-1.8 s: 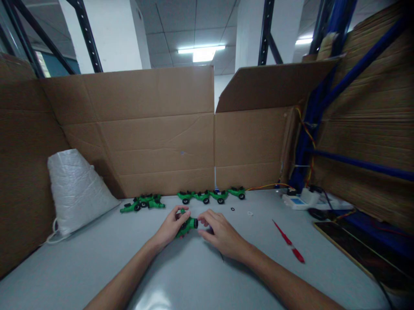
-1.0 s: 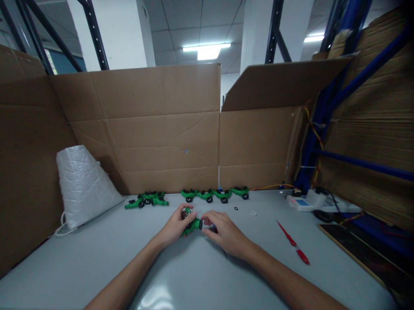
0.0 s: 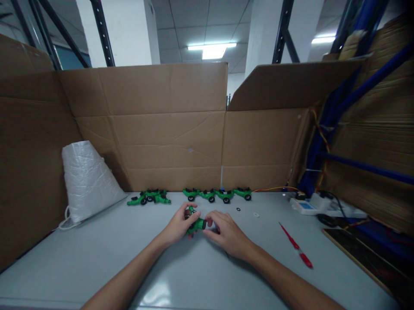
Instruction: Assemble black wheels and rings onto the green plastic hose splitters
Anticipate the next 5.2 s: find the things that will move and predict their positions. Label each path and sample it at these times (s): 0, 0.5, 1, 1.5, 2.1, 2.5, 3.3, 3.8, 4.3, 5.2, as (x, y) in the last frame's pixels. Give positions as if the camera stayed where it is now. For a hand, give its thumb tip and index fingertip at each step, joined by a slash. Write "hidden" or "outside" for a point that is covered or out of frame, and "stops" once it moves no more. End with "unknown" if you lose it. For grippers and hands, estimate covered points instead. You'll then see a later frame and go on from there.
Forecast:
green plastic hose splitter with black collar: (197, 224) (196, 223) (196, 224) (196, 225) (196, 225) (197, 225) (197, 223) (197, 222) (195, 220) (187, 210)
left hand: (200, 212)/(197, 208) (200, 212)/(197, 209) (201, 213)/(197, 209) (201, 213)/(197, 210) (200, 213)/(198, 210) (200, 213)/(197, 209) (200, 212)/(198, 207) (201, 212)/(198, 207) (199, 210)/(196, 205) (189, 199)/(184, 197)
right hand: (206, 232)/(207, 227) (206, 233)/(206, 227) (206, 233)/(206, 227) (206, 234)/(205, 227) (206, 234)/(206, 228) (205, 234)/(206, 228) (206, 228)/(208, 230) (206, 230)/(208, 226) (207, 232)/(206, 219) (240, 191)/(239, 196)

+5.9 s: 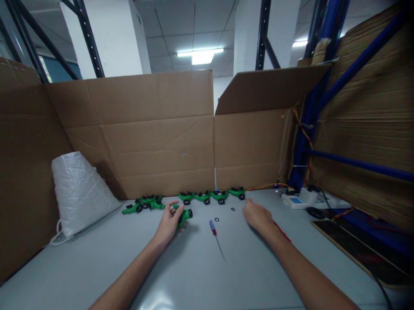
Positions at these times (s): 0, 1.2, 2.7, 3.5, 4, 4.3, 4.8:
green plastic hose splitter with black collar: (182, 215) (187, 219) (188, 221) stops
left hand: (184, 204)/(179, 203) (188, 208)/(184, 205) (190, 211)/(187, 205) stops

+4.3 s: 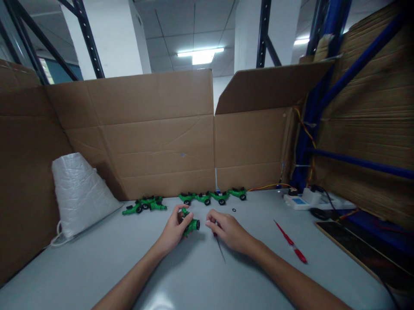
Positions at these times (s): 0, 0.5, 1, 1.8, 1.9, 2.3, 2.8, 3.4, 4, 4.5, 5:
small white ring: (208, 222) (209, 222) (208, 222) (209, 215) (209, 215) (209, 216) (208, 216) (207, 219) (207, 221) (207, 215) (208, 214)
right hand: (208, 223)/(209, 226) (208, 223)/(210, 226) (208, 223)/(210, 226) (210, 216)/(210, 221) (210, 217)/(210, 221) (210, 217)/(210, 222) (210, 217)/(209, 222) (208, 219)/(208, 224) (206, 221)/(206, 225) (207, 215)/(206, 216) (208, 213)/(209, 215)

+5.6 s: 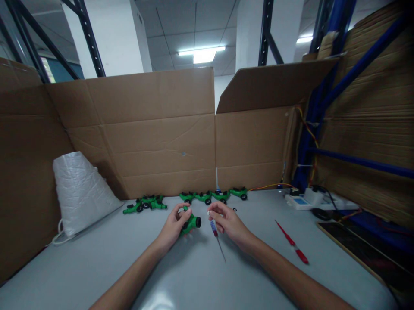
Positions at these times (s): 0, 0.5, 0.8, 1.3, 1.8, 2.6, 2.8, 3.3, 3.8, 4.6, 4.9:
small white ring: (209, 213) (209, 213) (209, 213) (208, 214) (206, 217) (202, 223) stops
right hand: (209, 211)/(210, 214) (209, 211)/(210, 213) (209, 211)/(210, 214) (208, 213)/(210, 216) (206, 217)/(207, 217) (204, 223)/(203, 225) (205, 222)/(203, 221) (205, 224)/(204, 223) (205, 224)/(203, 217) (205, 223)/(204, 227) (205, 224)/(204, 226)

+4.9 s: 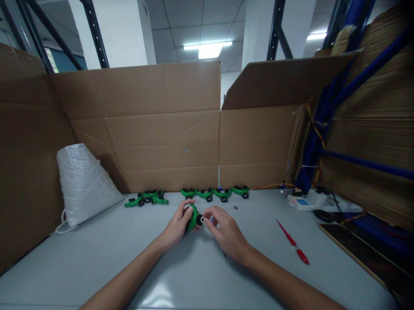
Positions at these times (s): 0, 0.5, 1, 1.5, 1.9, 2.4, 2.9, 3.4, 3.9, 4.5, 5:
right hand: (207, 220)/(205, 222) (206, 221)/(204, 217) (206, 221)/(204, 222) (205, 222)/(203, 224) (205, 221)/(204, 223) (206, 221)/(202, 223) (204, 227)/(196, 222) (204, 225)/(202, 227) (206, 224)/(205, 226) stops

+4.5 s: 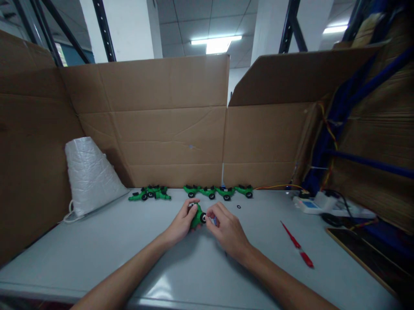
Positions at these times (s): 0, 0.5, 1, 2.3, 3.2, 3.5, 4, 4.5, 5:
right hand: (209, 218)/(208, 220) (207, 217)/(208, 220) (206, 218)/(211, 222) (206, 217)/(208, 221) (203, 218)/(197, 211) (203, 219)/(198, 215) (202, 219)/(200, 215) (204, 216)/(204, 214) (205, 217)/(205, 215)

